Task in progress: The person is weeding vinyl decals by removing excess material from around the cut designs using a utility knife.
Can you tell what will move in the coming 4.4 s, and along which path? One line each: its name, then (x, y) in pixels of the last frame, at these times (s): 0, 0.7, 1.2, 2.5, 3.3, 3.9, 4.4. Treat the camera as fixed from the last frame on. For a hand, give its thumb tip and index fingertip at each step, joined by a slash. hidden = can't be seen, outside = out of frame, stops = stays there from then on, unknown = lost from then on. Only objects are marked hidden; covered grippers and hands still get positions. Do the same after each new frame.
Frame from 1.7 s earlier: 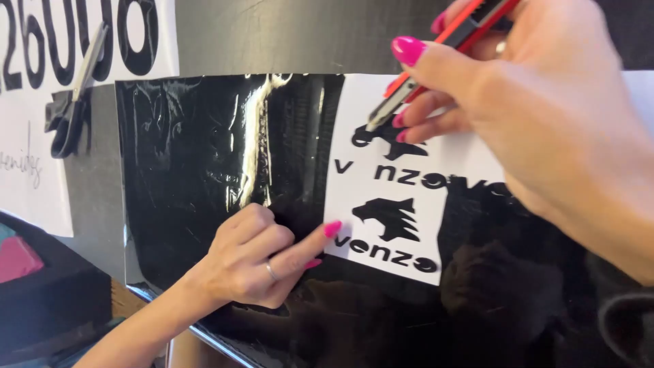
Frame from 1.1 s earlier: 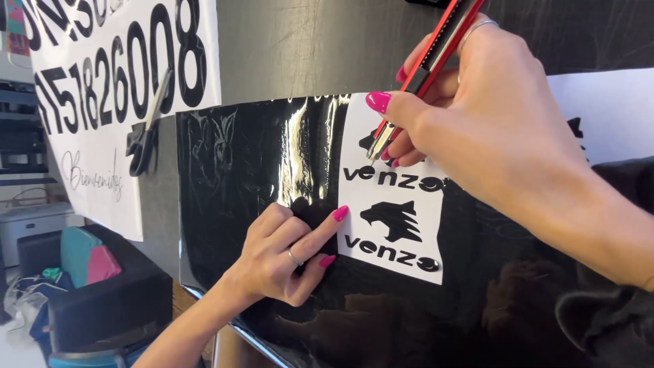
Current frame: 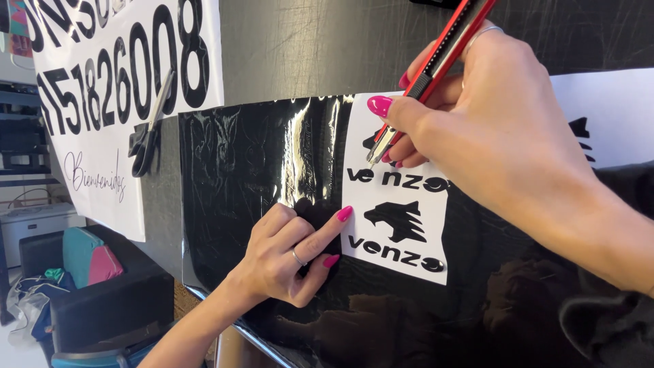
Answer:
red utility knife: (435, 64) (449, 71) (470, 75) (484, 74) (489, 67) (490, 63) (494, 60)
black vinyl letter e: (366, 176) (371, 178) (375, 180) (373, 176) (375, 175) (376, 173) (381, 173)
left hand: (320, 248)/(342, 217) (323, 250)/(343, 216) (319, 247)/(341, 214) (326, 247)/(345, 214) (329, 247)/(347, 213) (340, 241)/(350, 197) (370, 227)/(370, 171)
right hand: (391, 108)/(412, 94) (395, 118)/(403, 134) (395, 111)/(426, 107) (402, 114)/(439, 103) (400, 116)/(435, 104) (403, 113)/(434, 100) (407, 112)/(427, 112)

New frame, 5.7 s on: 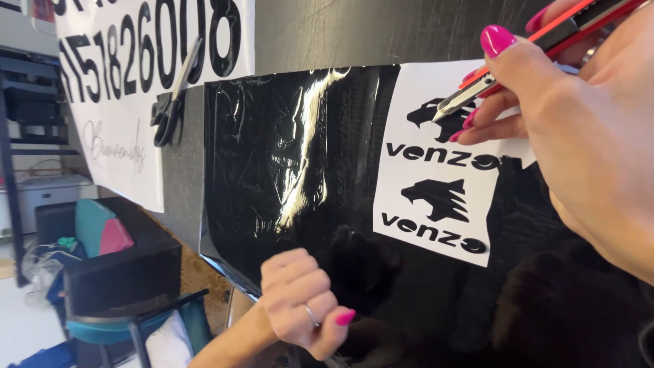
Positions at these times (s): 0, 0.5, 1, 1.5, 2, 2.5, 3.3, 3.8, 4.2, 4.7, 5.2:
red utility knife: (557, 41) (559, 36) (508, 49) (634, 180) (581, 259) (604, 235) (598, 131) (613, 126) (611, 125) (602, 126) (603, 125)
left hand: (343, 305)/(310, 318) (385, 306)/(382, 266) (381, 292)/(379, 221) (363, 271)/(398, 257) (411, 280)/(445, 245) (403, 256)/(446, 229) (435, 169)/(440, 147) (423, 174)/(449, 156) (414, 174)/(446, 157) stops
right hand: (489, 29)/(523, 70) (495, 22)/(524, 58) (452, 58)/(471, 66) (618, 190)/(621, 169) (544, 231)/(515, 259) (578, 229)/(609, 213) (572, 107)/(598, 111) (555, 112)/(522, 167) (557, 112)/(524, 167) (548, 107)/(541, 151) (558, 104)/(574, 121)

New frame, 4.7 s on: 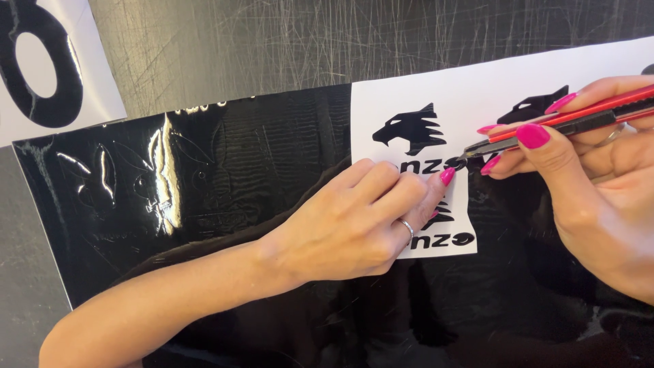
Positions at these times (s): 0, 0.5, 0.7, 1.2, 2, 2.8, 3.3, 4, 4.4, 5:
red utility knife: (580, 120) (582, 118) (581, 118) (589, 117) (629, 105) (627, 109) (623, 106) outside outside outside
left hand: (422, 195)/(446, 172) (416, 197)/(447, 172) (424, 196)/(449, 172) (427, 202)/(445, 175) (445, 196)/(481, 172) (431, 198)/(466, 167) (428, 197)/(458, 162) (473, 159)/(463, 150) (475, 110)/(461, 119) (510, 123)/(436, 90)
right hand: (525, 108)/(525, 147) (537, 105)/(549, 117) (530, 106)/(532, 128) (528, 113)/(516, 158) (523, 117)/(570, 110) (531, 119)/(577, 104) (529, 117)/(581, 101) (543, 123)/(602, 97) (554, 110)/(593, 98) (637, 2)/(628, 4)

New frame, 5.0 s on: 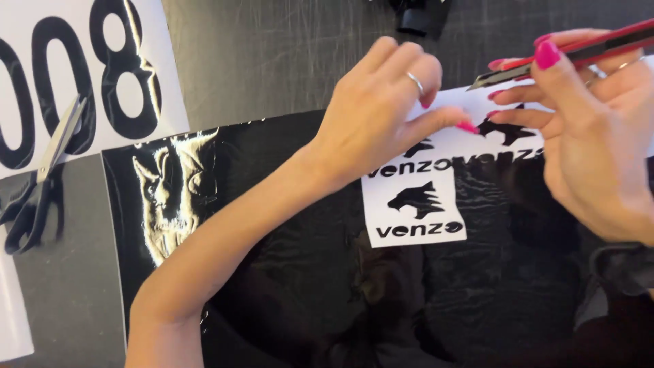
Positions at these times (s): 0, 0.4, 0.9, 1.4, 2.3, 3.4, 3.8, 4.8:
red utility knife: (582, 53) (610, 39) (594, 47) (603, 47) (553, 65) (552, 61) (549, 63) (546, 64)
left hand: (470, 119)/(420, 100) (446, 122)/(423, 75) (446, 123)/(427, 68) (438, 51)/(435, 49) (427, 159)/(432, 114) (430, 160)/(410, 133) stops
right hand: (540, 45)/(541, 46) (517, 57)/(521, 61) (495, 75)/(506, 67) (499, 74)/(505, 71) (490, 69)/(498, 73) (494, 65)/(484, 98) (493, 67)/(500, 75) (490, 67)/(497, 75)

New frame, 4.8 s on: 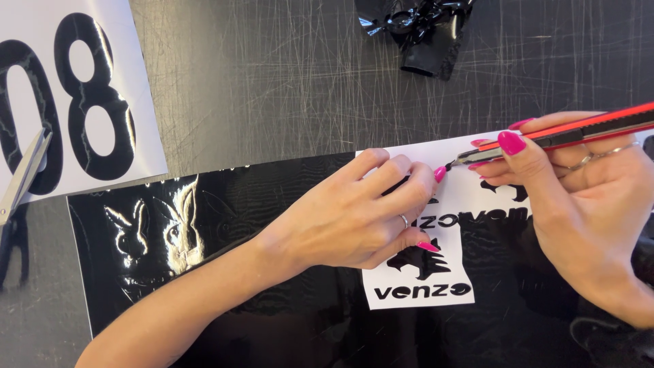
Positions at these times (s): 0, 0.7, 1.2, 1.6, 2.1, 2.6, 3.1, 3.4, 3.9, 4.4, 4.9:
red utility knife: (572, 134) (577, 135) (581, 135) (576, 136) (573, 138) (579, 136) (628, 114) (648, 115) (635, 120) (590, 186) (557, 190)
left hand: (437, 240)/(406, 195) (437, 243)/(411, 197) (435, 242)/(412, 196) (434, 241)/(413, 194) (433, 241)/(411, 194) (433, 241)/(413, 193) (411, 183)/(436, 158) (446, 160)/(452, 164) (439, 29)/(420, 12) (366, 225)/(357, 226) (392, 280)/(386, 251)
right hand: (505, 129)/(511, 137) (506, 134)/(511, 147) (519, 130)/(521, 139) (513, 130)/(514, 139) (509, 135)/(514, 143) (516, 135)/(524, 142) (567, 114)/(559, 119) (588, 105)/(576, 122) (575, 115)/(572, 126) (638, 176)/(592, 168) (535, 190)/(543, 174)

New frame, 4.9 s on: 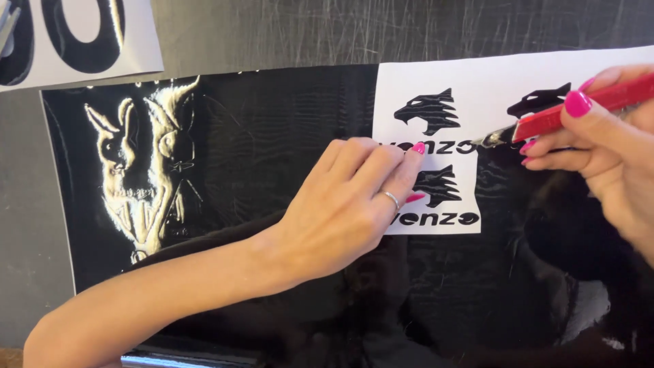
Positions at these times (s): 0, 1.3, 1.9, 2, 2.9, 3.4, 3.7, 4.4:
red utility knife: (593, 105) (583, 104) (590, 103) (596, 102) (616, 89) (526, 135) (512, 148) (501, 154)
left hand: (416, 184)/(416, 150) (467, 205)/(467, 132) (472, 190)/(484, 131) (479, 184)/(487, 137) (338, 211)/(353, 160) (351, 202)/(370, 164) (364, 181)/(382, 146) (368, 175)/(385, 140)
right hand: (570, 106)/(581, 89) (560, 99)/(561, 91) (561, 103)/(559, 98) (564, 103)/(568, 96) (614, 69)/(571, 87) (483, 123)/(475, 117) (457, 141)/(467, 143) (464, 146)/(469, 149)

